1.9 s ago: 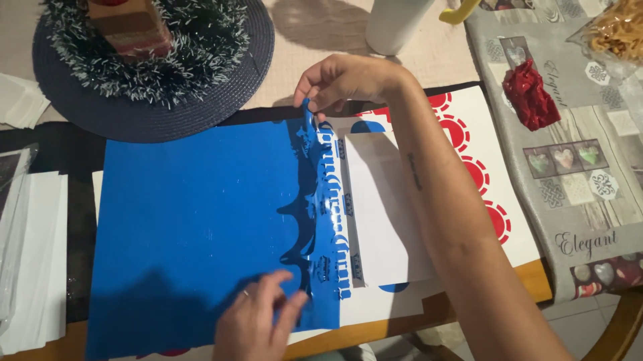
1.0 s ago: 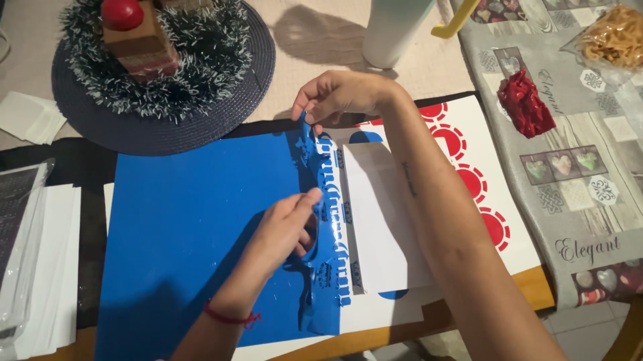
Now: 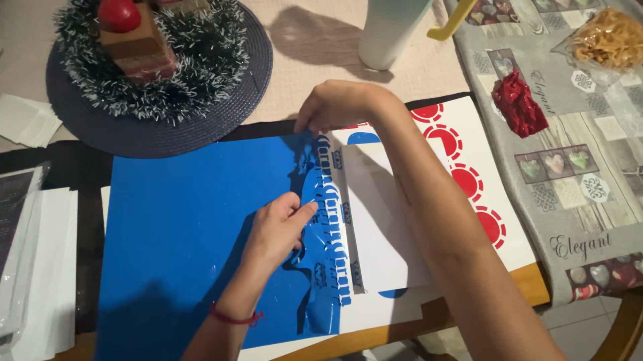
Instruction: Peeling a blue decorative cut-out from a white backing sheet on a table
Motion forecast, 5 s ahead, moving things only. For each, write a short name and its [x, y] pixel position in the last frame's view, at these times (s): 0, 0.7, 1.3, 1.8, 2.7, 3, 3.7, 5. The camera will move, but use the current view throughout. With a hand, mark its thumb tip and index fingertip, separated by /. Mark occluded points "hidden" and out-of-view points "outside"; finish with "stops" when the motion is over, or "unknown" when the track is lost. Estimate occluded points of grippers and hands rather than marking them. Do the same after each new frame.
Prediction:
left hand: [312, 209]/[308, 223] [315, 209]/[309, 220] [316, 212]/[311, 216] [313, 202]/[308, 208] [300, 247]/[295, 209] [296, 246]/[292, 208] [304, 245]/[297, 206] [303, 290]/[309, 276]
right hand: [312, 126]/[298, 129] [326, 123]/[309, 111] [363, 279]/[340, 269] [358, 279]/[337, 271] [351, 272]/[338, 243] [351, 272]/[337, 244] [351, 283]/[337, 265] [348, 291]/[347, 279]

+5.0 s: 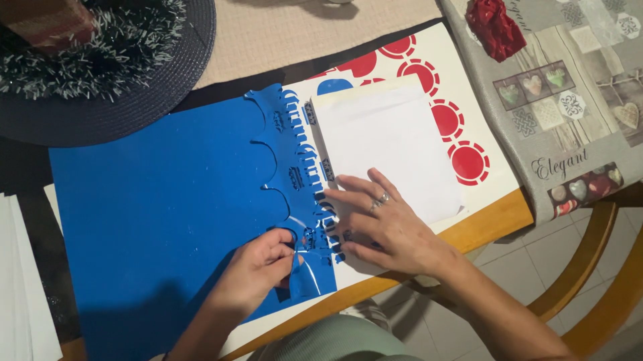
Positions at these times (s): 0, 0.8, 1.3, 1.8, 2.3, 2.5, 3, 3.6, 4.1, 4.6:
left hand: [296, 253]/[299, 238] [295, 254]/[298, 237] [290, 252]/[295, 236] [285, 249]/[294, 238] [311, 266]/[321, 266] [307, 263]/[310, 271] [305, 256]/[313, 254] [292, 257]/[291, 266] [289, 257]/[288, 270] [293, 259]/[302, 245]
right hand: [341, 246]/[338, 235] [335, 260]/[338, 234] [342, 258]/[326, 247] [332, 269]/[332, 246] [322, 272]/[337, 238] [332, 276]/[336, 258] [336, 281]/[332, 260] [335, 280]/[333, 259] [338, 248]/[334, 236] [331, 165]/[324, 163]

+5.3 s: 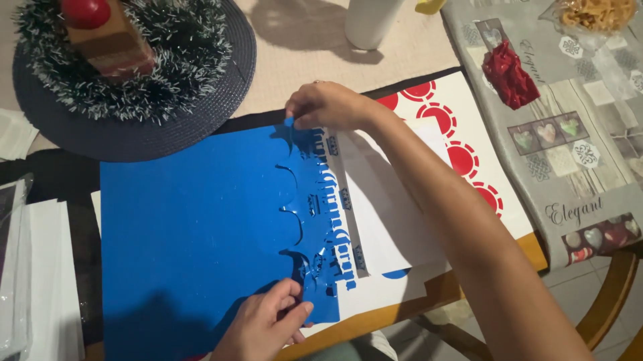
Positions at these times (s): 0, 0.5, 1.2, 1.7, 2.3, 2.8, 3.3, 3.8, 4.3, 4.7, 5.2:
left hand: [311, 306]/[306, 301] [313, 311]/[303, 313] [311, 314]/[301, 305] [310, 308]/[299, 291] [316, 310]/[304, 291] [266, 200]/[277, 202] [307, 163]/[298, 169] [300, 166]/[295, 175] [308, 199]/[299, 192] [306, 198]/[301, 200] [305, 199]/[300, 202]
right hand: [297, 124]/[290, 122] [305, 110]/[297, 114] [301, 111]/[287, 119] [297, 117]/[295, 114] [299, 121]/[294, 122] [302, 132]/[296, 124] [299, 130]/[294, 124] [300, 129]/[294, 123] [302, 126]/[296, 121] [301, 130]/[295, 124] [321, 112]/[316, 92]

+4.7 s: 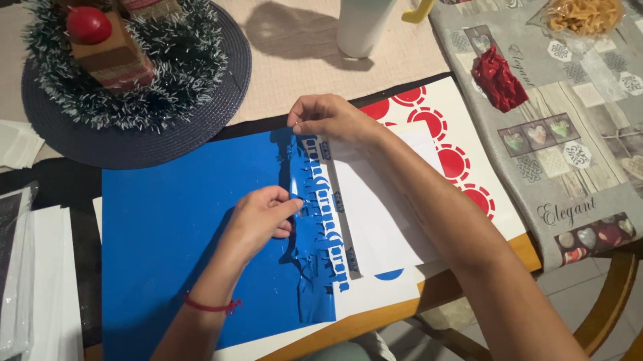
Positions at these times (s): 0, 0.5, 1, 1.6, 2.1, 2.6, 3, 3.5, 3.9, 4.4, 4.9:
blue vinyl cut-out strip: [308, 213] [308, 214] [309, 215] [307, 216] [309, 217] [309, 217] [312, 218] [314, 221] [318, 229] [313, 229] [310, 229]
left hand: [299, 202]/[295, 204] [297, 203]/[294, 206] [297, 204]/[292, 205] [299, 203]/[295, 207] [302, 202]/[297, 207] [301, 201]/[296, 208] [308, 205]/[303, 206] [315, 216]/[302, 204] [323, 230]/[306, 237] [317, 231]/[312, 244] [309, 230]/[311, 239]
right hand: [293, 136]/[287, 130] [312, 118]/[306, 100] [342, 244]/[331, 209] [343, 257]/[326, 219] [347, 253]/[329, 219] [340, 236]/[327, 218] [340, 224]/[329, 218] [336, 250]/[339, 225] [341, 259]/[332, 240] [341, 259]/[335, 244] [347, 257]/[334, 239]

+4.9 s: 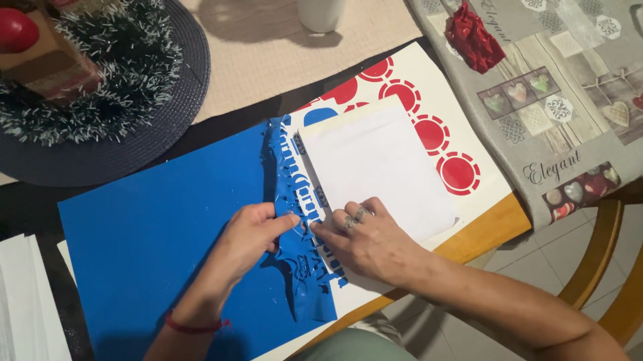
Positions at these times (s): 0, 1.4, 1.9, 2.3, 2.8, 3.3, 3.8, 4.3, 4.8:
left hand: [290, 220]/[294, 228] [290, 220]/[297, 226] [306, 257]/[306, 253] [303, 276]/[307, 284] [304, 284]/[316, 280] [316, 286]/[296, 299] [313, 308]/[284, 252] [315, 287]/[328, 272] [313, 282]/[322, 273]
right hand: [332, 242]/[317, 226] [337, 244]/[324, 227] [323, 255]/[321, 227] [333, 245]/[326, 230] [345, 273]/[332, 272] [346, 271]/[332, 268] [345, 273]/[333, 269] [355, 276]/[347, 274] [353, 276]/[338, 275]

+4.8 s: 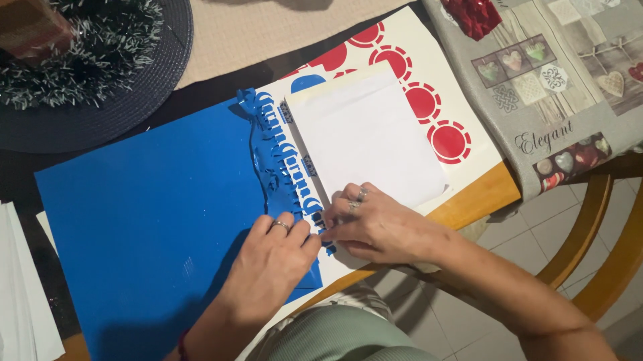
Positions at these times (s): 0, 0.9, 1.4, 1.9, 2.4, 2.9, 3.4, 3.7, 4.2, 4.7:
left hand: [300, 252]/[310, 243] [308, 240]/[311, 239] [305, 241]/[309, 240] [292, 255]/[317, 237] [287, 265]/[298, 236] [256, 260]/[279, 226] [244, 202]/[248, 179] [246, 106]/[240, 104] [234, 109]/[235, 110] [226, 110]/[231, 114]
right hand: [339, 242]/[323, 242] [333, 237]/[321, 243] [333, 235]/[326, 250] [331, 222]/[321, 229] [333, 221]/[319, 225] [331, 210]/[318, 217] [321, 181]/[306, 183] [270, 68]/[263, 63] [270, 92]/[265, 82] [264, 97]/[265, 83]

